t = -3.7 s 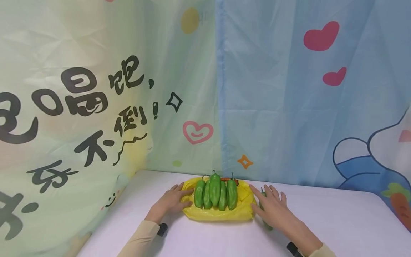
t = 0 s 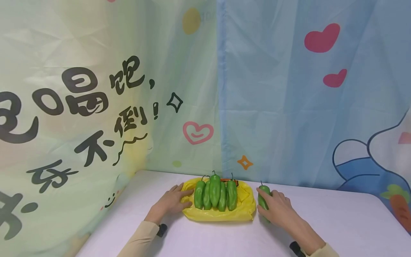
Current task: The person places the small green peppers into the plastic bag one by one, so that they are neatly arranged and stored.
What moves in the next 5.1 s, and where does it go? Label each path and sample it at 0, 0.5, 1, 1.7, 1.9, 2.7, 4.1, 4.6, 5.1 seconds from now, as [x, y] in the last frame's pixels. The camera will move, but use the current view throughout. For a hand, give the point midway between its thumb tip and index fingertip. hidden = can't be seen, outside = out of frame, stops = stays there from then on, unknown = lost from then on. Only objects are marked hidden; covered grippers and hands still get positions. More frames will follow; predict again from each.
small green pepper: [264, 203] [264, 201] [263, 200] [260, 200] [258, 200] [255, 200] [250, 199] stops
right hand: [261, 196] [261, 194] [260, 193] [257, 194] [255, 194] [253, 193] [248, 192] [246, 192] [245, 192]

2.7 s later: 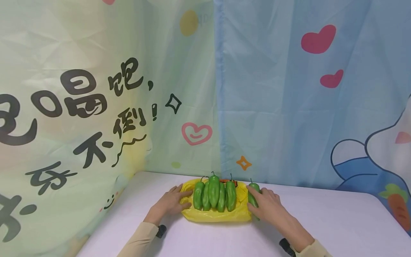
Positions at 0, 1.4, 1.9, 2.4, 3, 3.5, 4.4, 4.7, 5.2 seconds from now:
small green pepper: [254, 200] [249, 199] [248, 198] [246, 198] [243, 198] [241, 197] [240, 197] stops
right hand: [251, 194] [247, 193] [245, 192] [244, 192] [241, 192] [239, 191] [238, 191] stops

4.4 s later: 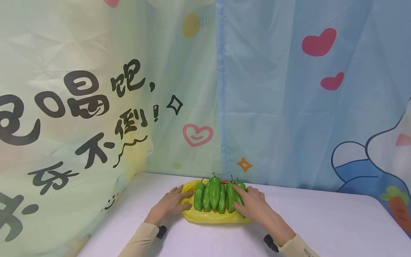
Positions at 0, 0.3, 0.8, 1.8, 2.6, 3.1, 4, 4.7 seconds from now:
small green pepper: [240, 198] [239, 198] [238, 198] [235, 197] [234, 196] [233, 195] stops
right hand: [238, 192] [237, 191] [236, 191] [234, 190] [232, 189] [231, 189] stops

